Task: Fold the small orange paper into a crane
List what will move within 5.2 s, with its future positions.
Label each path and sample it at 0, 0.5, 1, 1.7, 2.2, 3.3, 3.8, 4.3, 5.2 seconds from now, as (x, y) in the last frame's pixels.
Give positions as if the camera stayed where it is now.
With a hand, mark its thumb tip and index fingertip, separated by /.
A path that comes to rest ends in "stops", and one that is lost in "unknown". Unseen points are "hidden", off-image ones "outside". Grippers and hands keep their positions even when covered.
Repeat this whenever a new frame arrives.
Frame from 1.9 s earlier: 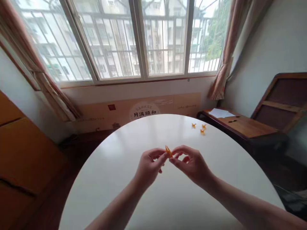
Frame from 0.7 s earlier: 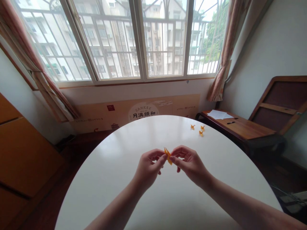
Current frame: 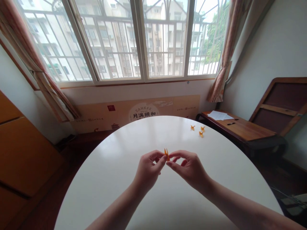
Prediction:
small orange folded paper crane: (167, 155) (168, 157) (168, 158) (169, 159) (170, 159) (169, 160) (171, 160) (171, 161) (167, 158)
left hand: (168, 157)/(169, 161) (168, 157)/(169, 161) (167, 157)/(169, 160) (167, 158)/(169, 161) (169, 158)/(170, 161) (170, 158)/(165, 157) (170, 162)/(172, 161) (170, 163)/(171, 164) (169, 157)/(167, 158)
right hand: (168, 162)/(167, 159) (168, 158)/(167, 160) (168, 159)/(167, 153) (168, 160)/(167, 159) (169, 159)/(169, 161) (168, 157)/(171, 162) (171, 158)/(174, 161) (171, 160)/(173, 161) (168, 159)/(168, 161)

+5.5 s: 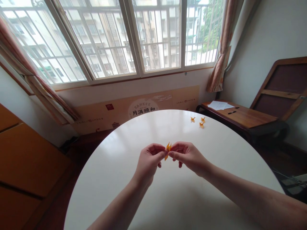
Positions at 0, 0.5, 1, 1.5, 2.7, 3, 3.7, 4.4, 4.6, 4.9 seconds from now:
left hand: (170, 151)/(166, 152) (171, 150)/(170, 150) (170, 151)/(169, 151) (168, 152)/(168, 153) (170, 150)/(169, 149) (171, 149)/(170, 155) (172, 150)/(170, 158) (169, 149)/(170, 153) (171, 151)/(170, 153) (169, 153)/(168, 154)

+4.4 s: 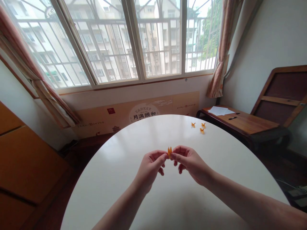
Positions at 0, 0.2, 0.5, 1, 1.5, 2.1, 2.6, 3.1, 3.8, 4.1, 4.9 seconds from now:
small orange folded paper crane: (170, 153) (170, 153) (168, 153) (170, 153) (170, 154) (171, 153) (170, 153) (169, 154) (176, 153) (173, 159) (172, 155)
left hand: (170, 155)/(171, 158) (172, 156)/(171, 159) (170, 158)/(168, 159) (168, 157)/(170, 157) (169, 158)/(170, 161) (171, 156)/(170, 159) (172, 154)/(167, 157) (170, 155)/(163, 157) (168, 154)/(169, 156) (173, 164)/(172, 163) (170, 160)/(170, 159)
right hand: (170, 154)/(172, 157) (170, 155)/(172, 157) (170, 157)/(167, 158) (171, 155)/(170, 161) (170, 155)/(169, 160) (171, 156)/(170, 160) (170, 155)/(170, 161) (167, 162)/(166, 161) (175, 159)/(175, 162) (172, 166)/(170, 168) (171, 158)/(168, 161)

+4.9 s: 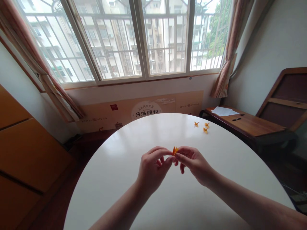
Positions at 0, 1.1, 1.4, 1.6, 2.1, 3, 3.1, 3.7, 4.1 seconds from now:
right hand: (174, 155)/(171, 158) (173, 159)/(169, 153) (173, 160)/(168, 153) (172, 160)/(169, 155) (176, 157)/(176, 158) (174, 154)/(180, 155) (173, 156)/(181, 155) (175, 151)/(176, 154) (173, 155)/(177, 155)

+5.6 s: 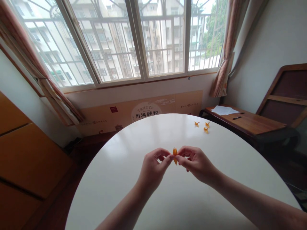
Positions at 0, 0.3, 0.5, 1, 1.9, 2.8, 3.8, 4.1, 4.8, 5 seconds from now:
left hand: (173, 155)/(172, 160) (173, 157)/(174, 158) (174, 155)/(176, 155) (175, 153)/(175, 155) (170, 157)/(173, 152) (173, 157)/(176, 159) (172, 157)/(171, 151) (176, 156)/(176, 156) (176, 154)/(174, 159) (175, 154)/(175, 159)
right hand: (176, 157)/(176, 162) (175, 157)/(175, 161) (174, 158)/(174, 158) (174, 158)/(175, 159) (174, 157)/(178, 159) (177, 156)/(178, 157) (174, 157)/(176, 154) (176, 154)/(179, 150) (176, 154)/(173, 157) (174, 155)/(174, 159)

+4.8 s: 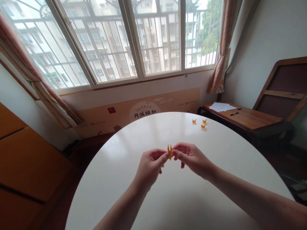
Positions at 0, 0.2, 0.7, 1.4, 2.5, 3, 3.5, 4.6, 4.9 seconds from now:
small orange folded paper crane: (170, 152) (171, 152) (171, 151) (173, 156) (172, 160) stops
left hand: (172, 153)/(171, 158) (171, 153)/(171, 157) (171, 153)/(171, 155) (173, 154)/(174, 154) (170, 157)/(170, 159) stops
right hand: (172, 152)/(170, 155) (170, 154)/(171, 157) (170, 155)/(171, 157) (173, 159)/(174, 160) (170, 160)/(171, 164) (170, 161)/(172, 166) (169, 161)/(171, 166) (169, 160)/(169, 163) (168, 164)/(169, 165)

